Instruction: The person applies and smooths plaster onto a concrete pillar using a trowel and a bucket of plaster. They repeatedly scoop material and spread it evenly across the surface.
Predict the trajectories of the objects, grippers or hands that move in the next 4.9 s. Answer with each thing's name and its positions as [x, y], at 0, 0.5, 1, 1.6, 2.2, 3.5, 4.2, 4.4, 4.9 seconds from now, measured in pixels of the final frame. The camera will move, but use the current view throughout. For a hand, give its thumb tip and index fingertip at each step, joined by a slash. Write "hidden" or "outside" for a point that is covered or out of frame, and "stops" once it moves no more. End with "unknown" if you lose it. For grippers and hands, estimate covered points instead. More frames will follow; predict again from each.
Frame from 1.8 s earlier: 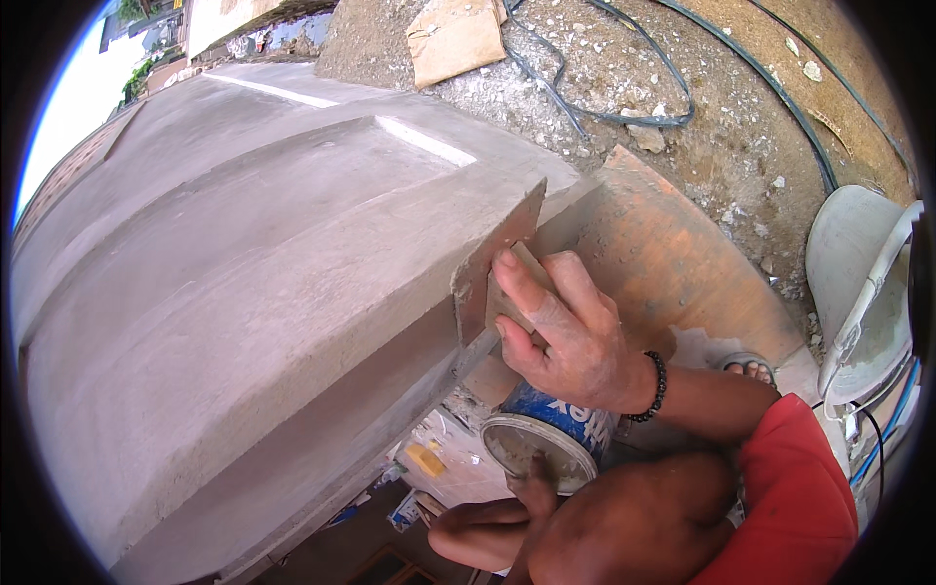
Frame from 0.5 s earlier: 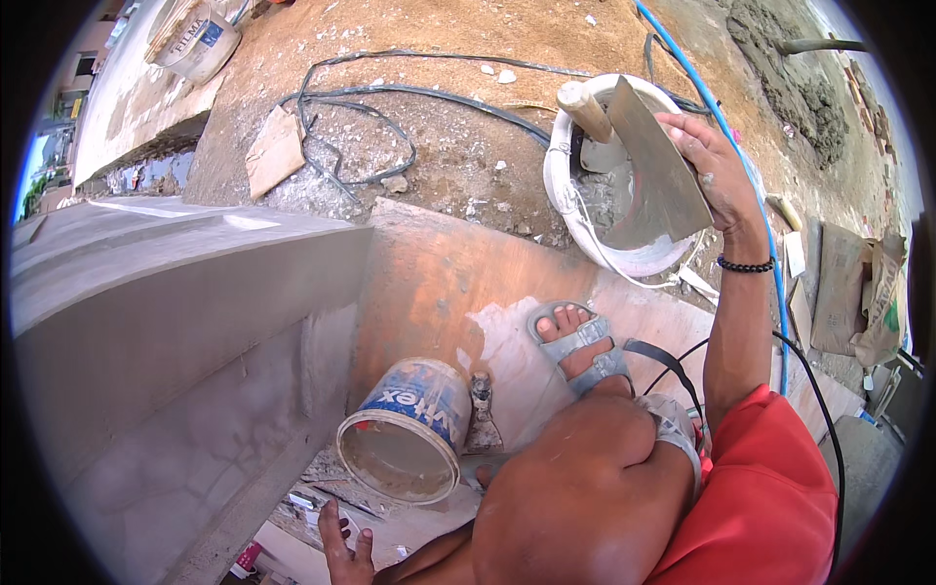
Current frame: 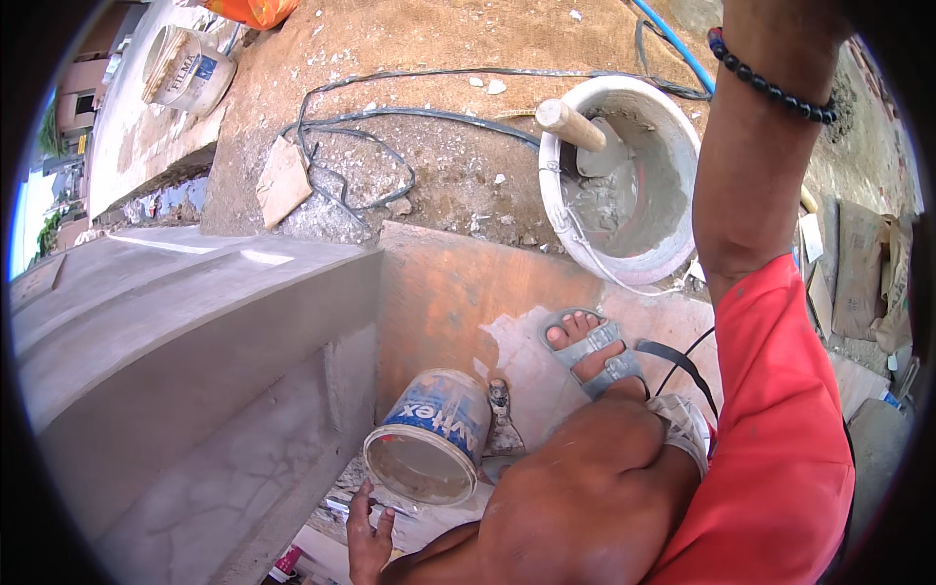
rectangular plastering trowel with wooden handle: [668, 200] [683, 229] [643, 233] [688, 243] [398, 308] [414, 278] [311, 264] [379, 223] [365, 336]

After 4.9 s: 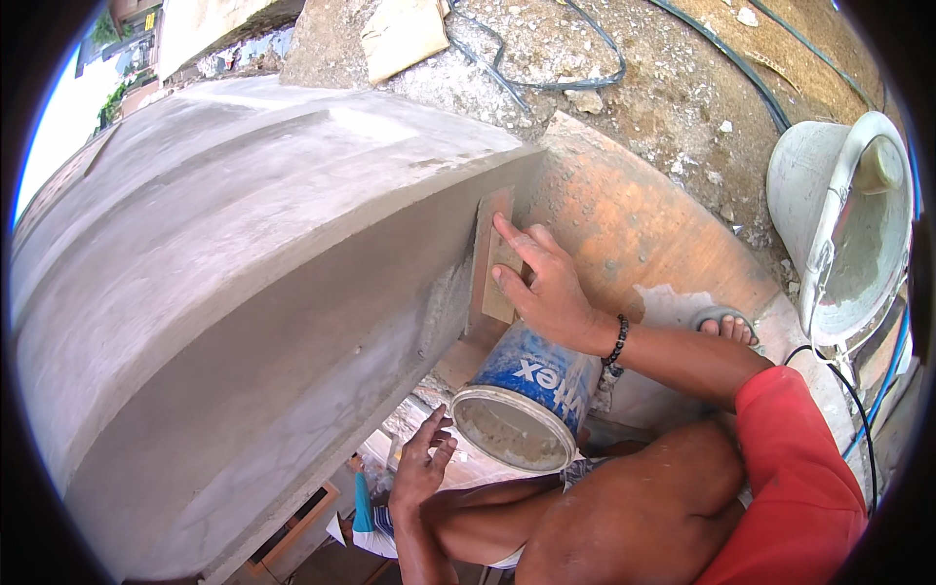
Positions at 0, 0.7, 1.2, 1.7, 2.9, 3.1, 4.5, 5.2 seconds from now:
rectangular plastering trowel with wooden handle: [496, 260] [530, 228] [489, 272] [591, 229] [517, 230] [436, 243] [562, 116] [281, 240]
left hand: [455, 439]/[441, 407] [459, 445]/[442, 409] [460, 459]/[441, 423] [463, 471]/[442, 434] [464, 471]/[444, 435] [462, 475]/[442, 439] [462, 494]/[441, 460] [462, 490]/[439, 456]
right hand: [504, 269]/[502, 214] [546, 243]/[538, 175] [495, 281]/[489, 211] [600, 212]/[562, 174] [530, 222]/[527, 160] [461, 258]/[448, 186] [562, 89]/[503, 73] [88, 279]/[93, 176]

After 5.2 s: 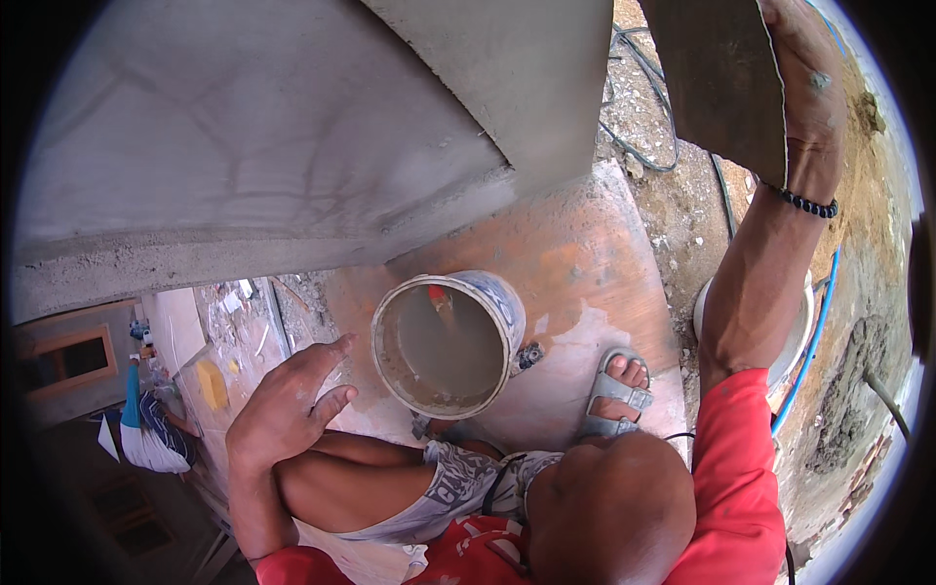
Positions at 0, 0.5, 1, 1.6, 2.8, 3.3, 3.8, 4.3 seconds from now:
rectangular plastering trowel with wooden handle: [720, 76] [590, 118] [561, 95] [619, 73] [506, 211] [524, 194] [539, 168] [618, 211]
left hand: [350, 396]/[345, 341] [338, 392]/[330, 338] [332, 385]/[327, 337] [269, 404]/[251, 359] [221, 381]/[215, 369] [215, 376]/[211, 370] [226, 379]/[218, 368] [230, 379]/[224, 368]
right hand: [731, 5]/outside [588, 139]/[620, 97] [543, 152]/[574, 95] [634, 99]/[605, 56] [506, 229]/[524, 193] [515, 223]/[550, 168] [523, 216]/[562, 145] [627, 228]/[624, 185]

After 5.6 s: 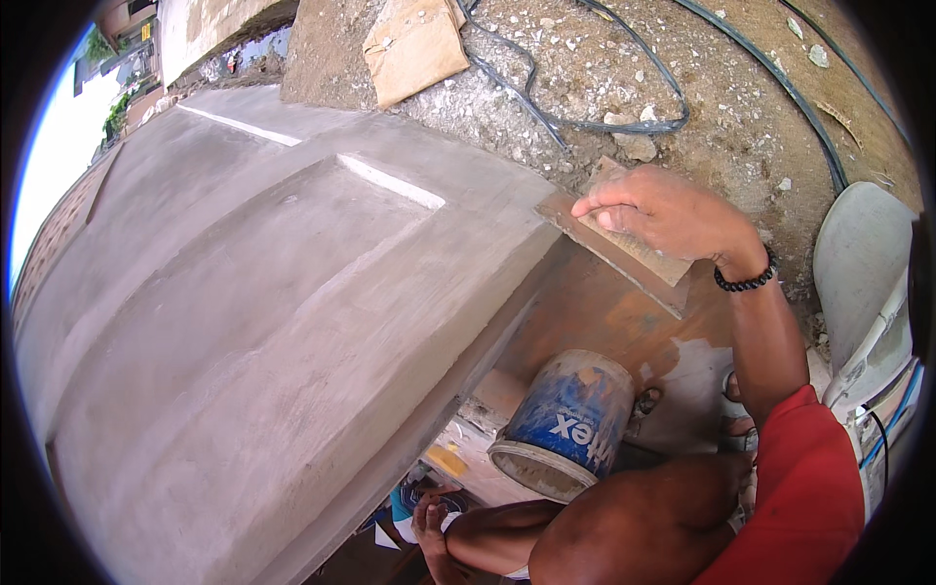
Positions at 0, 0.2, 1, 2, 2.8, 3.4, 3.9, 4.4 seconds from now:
rectangular plastering trowel with wooden handle: [622, 252] [589, 278] [650, 220] [543, 263] [612, 323] [574, 191] hidden [566, 313]
left hand: [436, 508]/[434, 496] [433, 506]/[431, 495] [440, 516]/[434, 503] [451, 543]/[438, 525] [452, 546]/[435, 526] [457, 559]/[440, 542] [451, 549]/[432, 531] [446, 531]/[428, 515]
right hand: [603, 217]/[585, 210] [565, 245]/[544, 240] [676, 249]/[675, 102] [550, 290]/[564, 211] [626, 336]/[619, 265] [600, 194]/[520, 152] unknown

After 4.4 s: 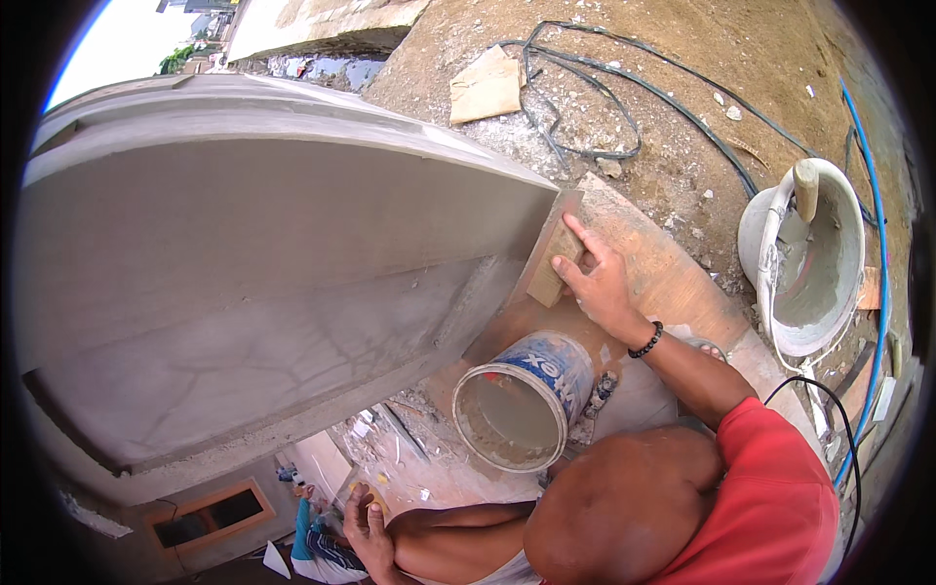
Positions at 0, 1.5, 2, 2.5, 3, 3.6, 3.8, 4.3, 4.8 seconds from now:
rectangular plastering trowel with wooden handle: [548, 256] [434, 197] [425, 233] [471, 111] [501, 114] [548, 251] [520, 229] [592, 199] [495, 186]
left hand: [374, 504]/[357, 488] [373, 482]/[358, 468] [374, 486]/[363, 476] [377, 484]/[362, 470] [372, 485]/[358, 472] [364, 480]/[354, 470] [366, 479]/[357, 470] [367, 482]/[358, 476] [367, 473]/[362, 470]
right hand: [560, 255]/[569, 214] [444, 268]/[435, 189] [448, 287]/[429, 219] [526, 124]/[467, 90] [515, 104]/[479, 87] [557, 265]/[566, 222] [523, 257]/[532, 208] [606, 189]/[580, 167] [509, 153]/[460, 148]

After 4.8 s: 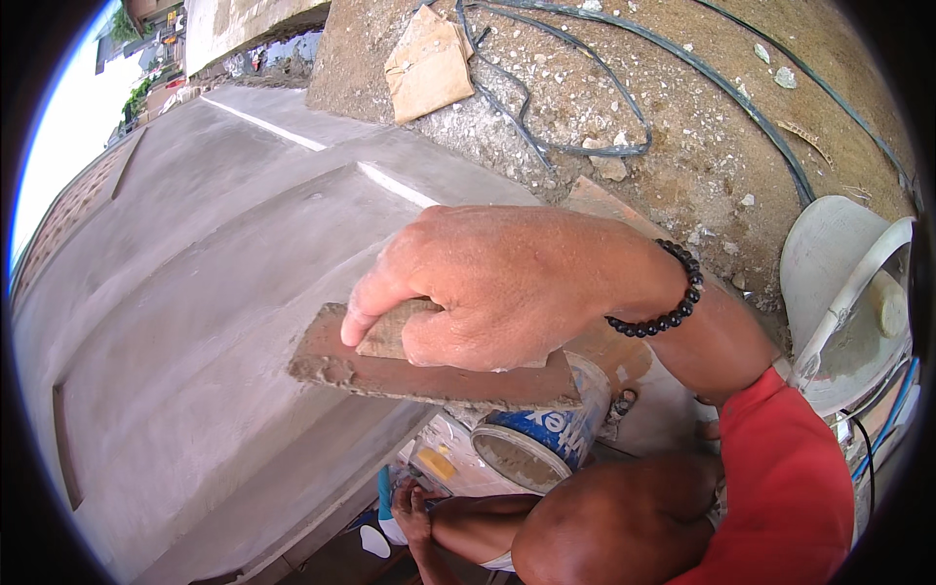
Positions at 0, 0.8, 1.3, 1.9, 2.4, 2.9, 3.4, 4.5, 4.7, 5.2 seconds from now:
rectangular plastering trowel with wooden handle: [424, 363] [598, 244] [320, 415] [218, 481] [197, 452] [150, 544] [142, 406] [147, 538] [418, 338] [521, 346]
left hand: [418, 487]/[415, 480] [427, 480]/[419, 472] [431, 478]/[421, 469] [431, 476]/[419, 468] [432, 481]/[419, 471] [432, 490]/[417, 481] [432, 492]/[416, 483] [436, 507]/[415, 495] [435, 516]/[414, 503] [434, 520]/[411, 510]
right hand: [433, 302]/[371, 293] [592, 228]/[561, 214] [364, 398]/[291, 406] [235, 452]/[195, 481] [216, 437]/[177, 453] [197, 574]/[162, 558] [139, 430]/[101, 365] [166, 537]/[136, 547] [462, 333]/[382, 352] [534, 393]/[518, 259]

